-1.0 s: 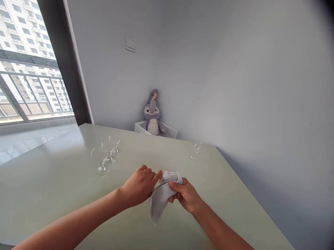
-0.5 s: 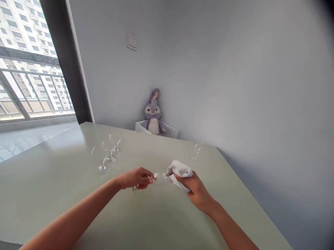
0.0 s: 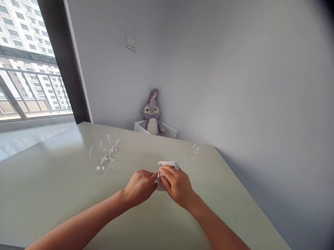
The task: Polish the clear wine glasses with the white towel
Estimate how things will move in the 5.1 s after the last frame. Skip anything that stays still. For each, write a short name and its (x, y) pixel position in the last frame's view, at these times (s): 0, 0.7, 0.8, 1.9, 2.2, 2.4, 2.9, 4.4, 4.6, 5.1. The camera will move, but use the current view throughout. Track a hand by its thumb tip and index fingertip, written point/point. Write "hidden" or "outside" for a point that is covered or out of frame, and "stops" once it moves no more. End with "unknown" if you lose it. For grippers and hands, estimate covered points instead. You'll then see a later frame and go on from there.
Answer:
white towel: (166, 172) (164, 162) (164, 163) (164, 188) (161, 177) (164, 166) (165, 168) (146, 202) stops
clear wine glass: (160, 178) (161, 159) (160, 160) (158, 170) (153, 164) (152, 162) (151, 161) (205, 152) stops
left hand: (154, 181)/(155, 183) (154, 170)/(159, 156) (155, 169)/(159, 157) (157, 175)/(158, 159) (155, 163)/(152, 155) (153, 161)/(150, 156) (156, 168)/(149, 154) (160, 179)/(162, 174) (160, 179)/(163, 175) (150, 165)/(151, 162)
right hand: (164, 177)/(158, 169) (168, 162)/(159, 160) (165, 163)/(157, 163) (165, 186)/(159, 181) (164, 177)/(160, 168) (164, 173)/(162, 163) (169, 166)/(166, 167) (199, 155)/(200, 154) (200, 156)/(202, 154) (161, 187)/(159, 191)

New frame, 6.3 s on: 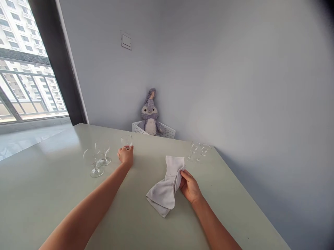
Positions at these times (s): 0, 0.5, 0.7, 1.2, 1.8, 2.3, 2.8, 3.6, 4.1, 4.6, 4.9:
white towel: (168, 186) (173, 178) (165, 181) (168, 191) (163, 199) (163, 199) (183, 167) (158, 162) (148, 181) (141, 181) (150, 181)
clear wine glass: (127, 144) (164, 167) (163, 171) (167, 179) (162, 188) (163, 186) (155, 166) (157, 159) (146, 166) (140, 165) (144, 167)
left hand: (132, 146)/(131, 148) (162, 171)/(158, 166) (162, 173)/(160, 168) (165, 185)/(161, 180) (156, 191)/(158, 186) (155, 188)/(155, 184) (151, 171)/(151, 175) (152, 166)/(157, 156) (153, 165)/(152, 163) (145, 159)/(149, 167) (149, 165)/(145, 160)
right hand: (181, 171)/(178, 169) (183, 173)/(180, 173) (169, 184)/(165, 176) (171, 186)/(167, 190) (162, 202)/(158, 202) (162, 198)/(160, 203) (178, 181)/(176, 167) (162, 163)/(155, 161) (154, 171)/(151, 174) (151, 187)/(148, 179) (158, 171)/(156, 173)

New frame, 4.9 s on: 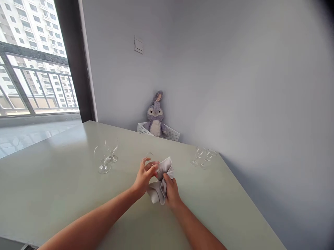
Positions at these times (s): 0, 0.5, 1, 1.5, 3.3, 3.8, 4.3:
white towel: (162, 181) (158, 209) (161, 214) stops
clear wine glass: (153, 167) (143, 156) (165, 175) (221, 170) (219, 162) stops
left hand: (156, 165)/(152, 160) (150, 158)/(139, 152) (166, 185)/(161, 166) (173, 206)/(176, 203) unknown
right hand: (165, 172)/(162, 174) (159, 184)/(157, 193) (167, 179)/(164, 179) (213, 171)/(212, 173) (178, 174)/(176, 173) (167, 178)/(164, 177) (163, 182)/(160, 182)

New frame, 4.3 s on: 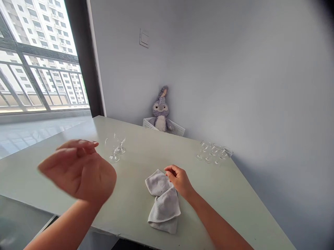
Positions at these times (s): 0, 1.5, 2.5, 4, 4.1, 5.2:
white towel: (163, 201) (183, 176) (174, 177) (182, 170) (185, 164) (170, 153)
clear wine glass: (113, 149) (166, 155) (171, 170) (172, 173) (172, 170) (166, 156)
left hand: (92, 154)/(73, 148) (170, 161)/(166, 155) (168, 175)/(172, 165) (171, 170)/(168, 180) (171, 169)/(172, 177) (164, 160)/(164, 148)
right hand: (168, 172)/(165, 172) (182, 168)/(179, 167) (170, 180)/(167, 177) (179, 179)/(177, 182) (182, 173)/(178, 173) (177, 154)/(169, 153)

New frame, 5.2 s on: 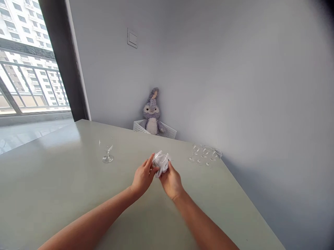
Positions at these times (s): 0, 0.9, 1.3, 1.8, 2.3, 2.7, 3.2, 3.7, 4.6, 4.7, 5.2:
white towel: (161, 163) (161, 168) (162, 184) (173, 188) (173, 188) (173, 188) (173, 188) (167, 196) (163, 173) (162, 172) (163, 177)
clear wine glass: (158, 164) (148, 167) (154, 165) (158, 165) (185, 161) (198, 159) stops
clear wine glass: (106, 151) (106, 151) (106, 151) (106, 151) (106, 151) (106, 151) (106, 151) (106, 151) (155, 167) (156, 169) (159, 176)
left hand: (156, 167)/(155, 155) (153, 162)/(150, 166) (156, 164)/(154, 155) (158, 163)/(154, 154) (168, 185)/(171, 173) (174, 202)/(179, 198) (159, 174)/(162, 171) (109, 154)/(92, 150) (155, 174)/(152, 162) (155, 176)/(152, 164) (157, 180)/(159, 169)
right hand: (169, 160)/(161, 160) (160, 175)/(156, 170) (163, 174)/(159, 177) (171, 174)/(173, 173) (177, 166)/(178, 174) (194, 163)/(194, 166) (198, 164)/(199, 166) (165, 213)/(160, 197) (179, 168)/(169, 169) (170, 176)/(162, 171) (160, 188)/(154, 185)

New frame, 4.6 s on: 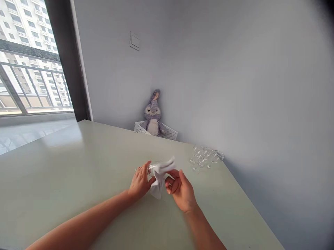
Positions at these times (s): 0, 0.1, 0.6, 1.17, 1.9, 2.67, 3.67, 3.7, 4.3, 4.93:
white towel: (161, 175) (160, 174) (162, 179) (159, 186) (161, 198) (175, 211) (169, 193) (171, 195) (161, 193) (166, 177)
clear wine glass: (154, 169) (155, 171) (158, 178) (161, 179) (160, 182) (168, 190) (166, 203) (168, 203) (162, 174) (147, 175)
left hand: (154, 176)/(152, 163) (154, 178)/(152, 166) (157, 182)/(159, 171) (154, 181)/(158, 172) (158, 183)/(157, 189) (161, 200)/(161, 188) (157, 211)/(156, 212) (157, 210)/(157, 207) (154, 189)/(158, 174) (148, 173)/(143, 170)
right hand: (178, 171)/(168, 171) (169, 179)/(161, 173) (159, 190)/(153, 187) (156, 191)/(151, 185) (163, 196)/(160, 198) (172, 208)/(172, 215) (166, 192)/(163, 194) (169, 186)/(164, 191) (156, 184)/(152, 182) (161, 186)/(157, 174)

